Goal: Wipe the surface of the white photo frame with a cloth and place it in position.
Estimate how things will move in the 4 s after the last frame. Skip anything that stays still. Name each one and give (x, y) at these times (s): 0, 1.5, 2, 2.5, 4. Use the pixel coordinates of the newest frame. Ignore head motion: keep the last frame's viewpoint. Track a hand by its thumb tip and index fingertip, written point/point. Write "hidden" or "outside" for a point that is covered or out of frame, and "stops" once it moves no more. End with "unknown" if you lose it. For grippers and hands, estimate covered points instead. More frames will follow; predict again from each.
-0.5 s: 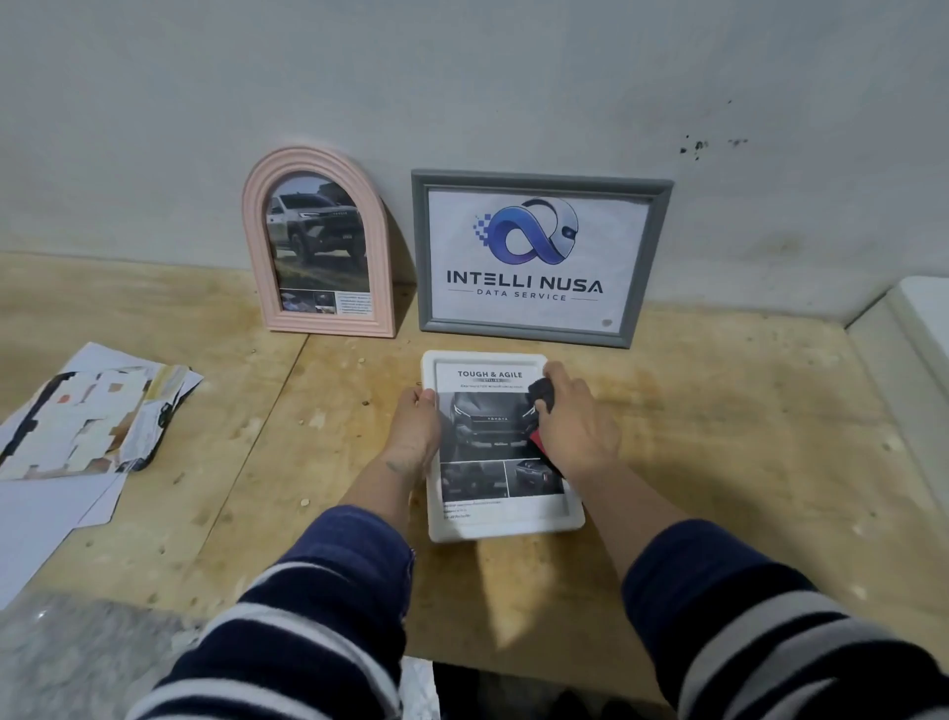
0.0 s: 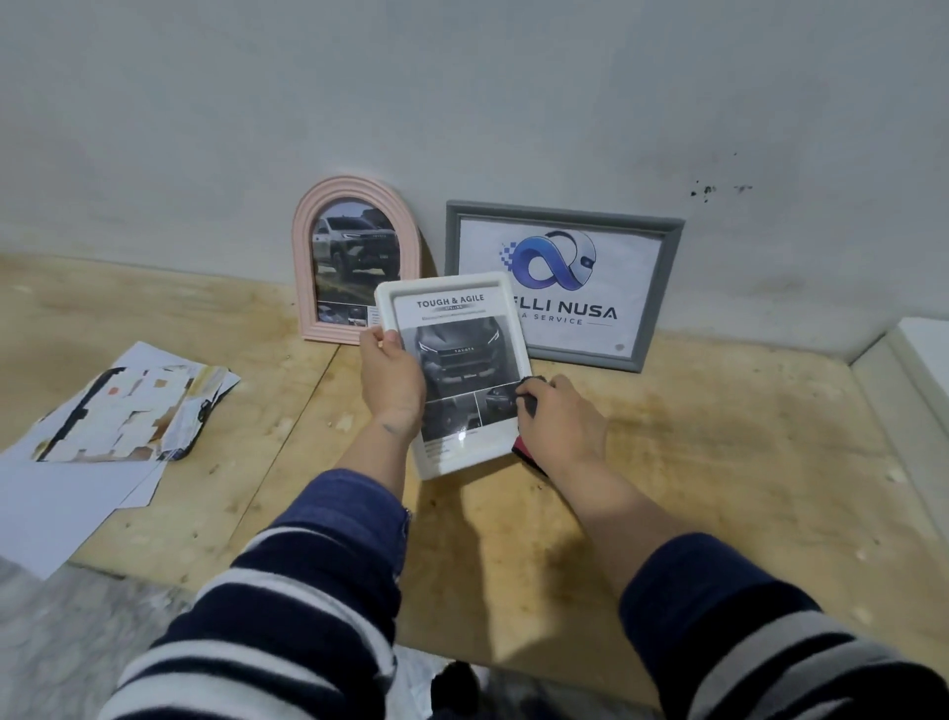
white photo frame: (457, 374) (84, 353) (192, 319) (374, 212) (805, 361)
black and red cloth: (525, 428) (279, 404) (315, 414) (315, 414) hidden
left hand: (383, 331)/(392, 331) outside (52, 302)/(77, 301) (235, 154)/(321, 205) (728, 280)/(768, 331)
right hand: (525, 393)/(522, 385) (266, 410)/(263, 380) (246, 269)/(247, 301) (448, 186)/(446, 196) (873, 393)/(872, 356)

